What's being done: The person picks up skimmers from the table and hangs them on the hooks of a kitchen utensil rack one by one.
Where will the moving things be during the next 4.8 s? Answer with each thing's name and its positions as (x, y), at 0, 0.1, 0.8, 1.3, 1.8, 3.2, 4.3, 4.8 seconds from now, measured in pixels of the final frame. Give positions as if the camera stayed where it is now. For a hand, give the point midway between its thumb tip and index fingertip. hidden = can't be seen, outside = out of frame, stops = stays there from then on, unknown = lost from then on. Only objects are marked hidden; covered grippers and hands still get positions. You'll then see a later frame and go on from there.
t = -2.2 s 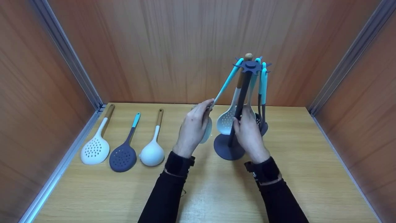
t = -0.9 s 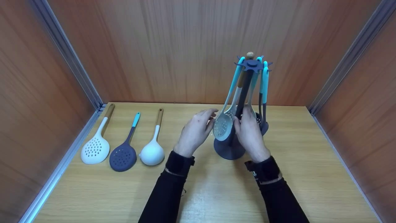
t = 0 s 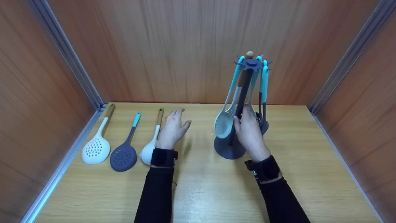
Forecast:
white ladle with wooden handle: (156, 134) (156, 134) (156, 134) (156, 135) (159, 134) (176, 134) (183, 131) (186, 123)
left hand: (184, 115) (182, 115) (167, 121) (167, 125) (166, 127) (174, 135) (178, 133) (180, 127)

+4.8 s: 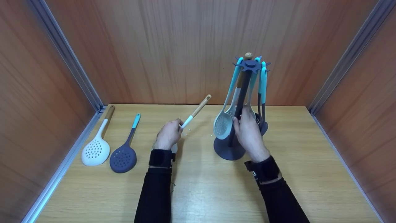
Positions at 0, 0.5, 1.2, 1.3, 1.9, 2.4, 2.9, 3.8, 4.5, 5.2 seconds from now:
white ladle with wooden handle: (186, 124) (186, 118) (189, 113) (189, 112) (191, 108) (194, 104) (197, 101) (207, 103) (214, 104) (218, 104)
left hand: (179, 128) (181, 123) (185, 118) (185, 117) (188, 114) (190, 111) (194, 108) (203, 111) (208, 112) (213, 111)

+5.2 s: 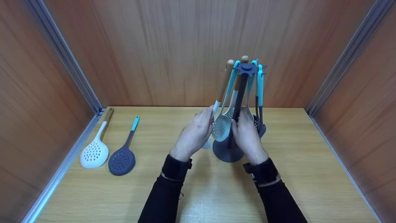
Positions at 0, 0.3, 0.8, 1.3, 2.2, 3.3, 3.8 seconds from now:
left hand: (210, 113) (211, 114) (213, 115) (214, 115) (206, 115) (163, 109) (147, 111)

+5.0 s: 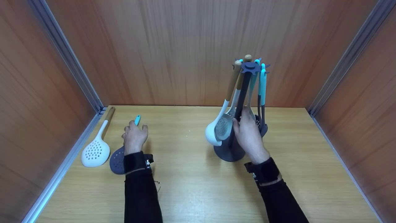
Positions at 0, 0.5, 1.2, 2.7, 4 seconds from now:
dark gray skimmer with turquoise handle: (127, 144) (127, 144) (127, 144) (139, 140) (155, 118)
left hand: (135, 123) (135, 129) (135, 131) (141, 126) (154, 116)

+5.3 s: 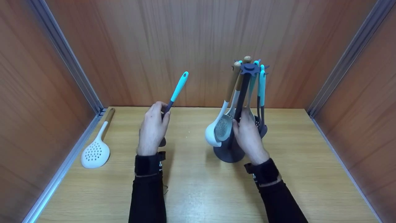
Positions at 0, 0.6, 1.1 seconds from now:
dark gray skimmer with turquoise handle: (166, 110) (174, 109) (183, 109)
left hand: (166, 110) (172, 110) (181, 111)

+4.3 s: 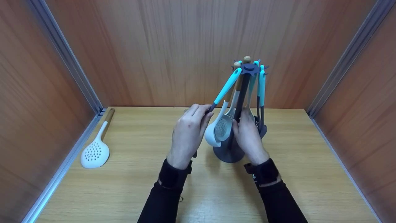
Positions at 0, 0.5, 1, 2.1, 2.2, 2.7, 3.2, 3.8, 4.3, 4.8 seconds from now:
dark gray skimmer with turquoise handle: (210, 110) (212, 111) (215, 112) (220, 114) (220, 114) (222, 114) stops
left hand: (209, 111) (210, 112) (213, 113) (217, 117) (217, 117) (218, 118) (217, 119) (216, 117) (220, 118) (239, 122)
right hand: (233, 114) (232, 114) (233, 114) (233, 114) (233, 114) (233, 114) (233, 114) (234, 114) (236, 117) (240, 123)

